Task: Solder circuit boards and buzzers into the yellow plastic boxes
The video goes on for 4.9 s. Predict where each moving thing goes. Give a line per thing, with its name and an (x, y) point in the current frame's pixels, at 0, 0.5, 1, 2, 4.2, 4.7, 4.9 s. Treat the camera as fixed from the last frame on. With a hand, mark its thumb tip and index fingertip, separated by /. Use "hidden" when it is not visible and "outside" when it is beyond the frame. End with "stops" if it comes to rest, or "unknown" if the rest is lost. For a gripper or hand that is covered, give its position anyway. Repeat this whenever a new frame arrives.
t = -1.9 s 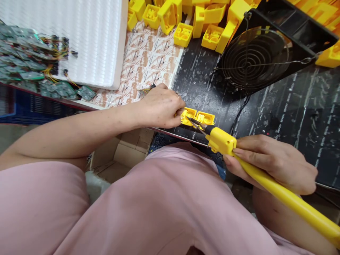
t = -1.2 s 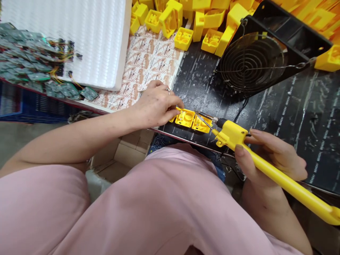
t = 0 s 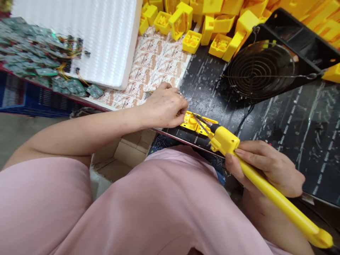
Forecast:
yellow soldering gun: (226, 141) (233, 138) (240, 134) (245, 122) (260, 162) (242, 152) (238, 151)
circuit board with buzzer: (95, 91) (95, 91) (92, 90) (108, 52) hidden hidden hidden
left hand: (183, 113)/(180, 115) (163, 91)/(166, 94) (85, 82)/(101, 90) (110, 48)/(110, 24) (196, 123)/(192, 124) (198, 118)/(194, 117) (199, 119)/(194, 119)

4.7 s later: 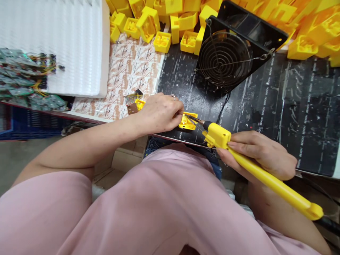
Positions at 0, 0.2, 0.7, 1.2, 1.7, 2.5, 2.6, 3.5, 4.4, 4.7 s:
yellow soldering gun: (218, 137) (216, 137) (228, 137) (228, 135) (234, 136) (236, 137) (237, 138) (222, 144) (278, 138) (303, 136)
left hand: (178, 113)/(176, 113) (179, 114)/(176, 115) (178, 114)/(177, 115) (178, 114)/(177, 115) (173, 114)/(174, 113) (178, 112)/(175, 112) (177, 111)/(175, 112) (181, 119)/(177, 124) (181, 120)/(177, 122) (168, 119)/(173, 100)
right hand: (218, 147)/(225, 151) (219, 149)/(223, 152) (225, 145)/(237, 147) (225, 144)/(251, 126) (233, 145)/(254, 130) (234, 146)/(255, 135) (235, 146)/(257, 135) (226, 159)/(229, 156) unknown

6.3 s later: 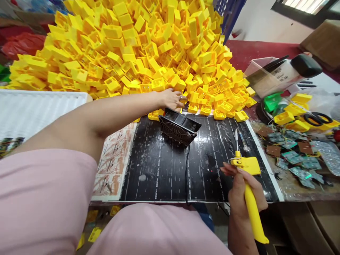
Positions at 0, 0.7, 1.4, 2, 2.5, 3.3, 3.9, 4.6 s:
yellow soldering gun: (244, 166) (238, 166) (233, 160) (234, 161) (234, 188) (178, 164) (174, 164) (154, 170)
yellow plastic box: (136, 117) (136, 117) (136, 117) (136, 117) (143, 152) (158, 177) (158, 179) hidden
yellow plastic box: hidden hidden hidden hidden hidden (129, 160) (129, 160) (132, 168)
left hand: (179, 110)/(181, 110) (147, 114)/(148, 115) (176, 120)/(180, 120) (147, 134)/(149, 131) (143, 166)/(152, 157) (133, 187)/(139, 172) (145, 191)/(148, 170) (125, 181)/(129, 171)
right hand: (233, 174)/(234, 170) (228, 175)/(229, 170) (224, 170)/(225, 165) (225, 168)/(225, 164) (219, 197)/(227, 194) (162, 187)/(165, 175) (165, 185)/(162, 177) (150, 192)/(140, 184)

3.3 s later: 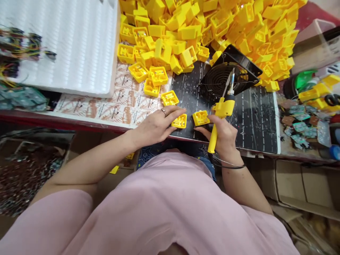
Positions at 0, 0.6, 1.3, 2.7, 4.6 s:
yellow soldering gun: (223, 109) (220, 108) (201, 109) (215, 104) hidden
yellow plastic box: (201, 118) (200, 120) hidden (203, 121) (214, 121)
yellow plastic box: (180, 121) (185, 122) (186, 124) (193, 122) (193, 122)
yellow plastic box: (169, 99) (169, 99) (165, 112) (178, 119) (178, 119)
circuit board with buzzer: hidden hidden hidden outside (149, 104)
left hand: (173, 124)/(183, 111) (184, 129)/(192, 110) (161, 120)/(163, 113) outside/(15, 4) (166, 117)/(166, 120)
right hand: (196, 129)/(203, 119) (201, 127)/(204, 119) (189, 130)/(189, 118) (195, 125)/(200, 110) unknown

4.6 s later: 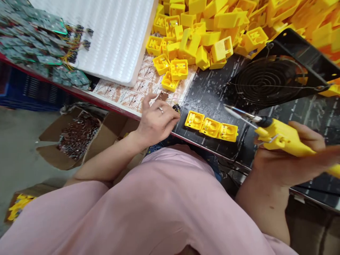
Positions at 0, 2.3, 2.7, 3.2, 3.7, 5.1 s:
yellow soldering gun: hidden (249, 137) (244, 139) (243, 145) (224, 143) (230, 143)
left hand: (176, 115)/(176, 118) (189, 110)/(183, 115) (185, 116)/(183, 117) (185, 116)/(183, 121) (184, 119)/(180, 122) (185, 119)/(180, 122)

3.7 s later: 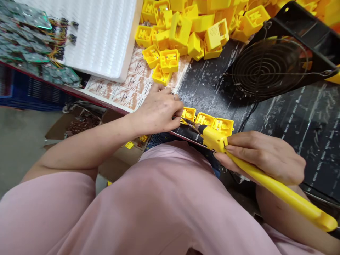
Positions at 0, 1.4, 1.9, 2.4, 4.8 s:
yellow soldering gun: (215, 140) (221, 140) (233, 139) (266, 116) (225, 139)
yellow plastic box: (205, 121) (205, 121) (205, 121) (205, 121) (194, 118)
left hand: (177, 115)/(174, 117) (177, 114)/(173, 118) (178, 114)/(173, 118) (178, 113)/(174, 114) (188, 107)/(186, 110)
right hand: (216, 152)/(223, 154) (224, 155)/(232, 147) (236, 157)/(236, 152) (228, 144)/(243, 123) (220, 149)/(228, 154)

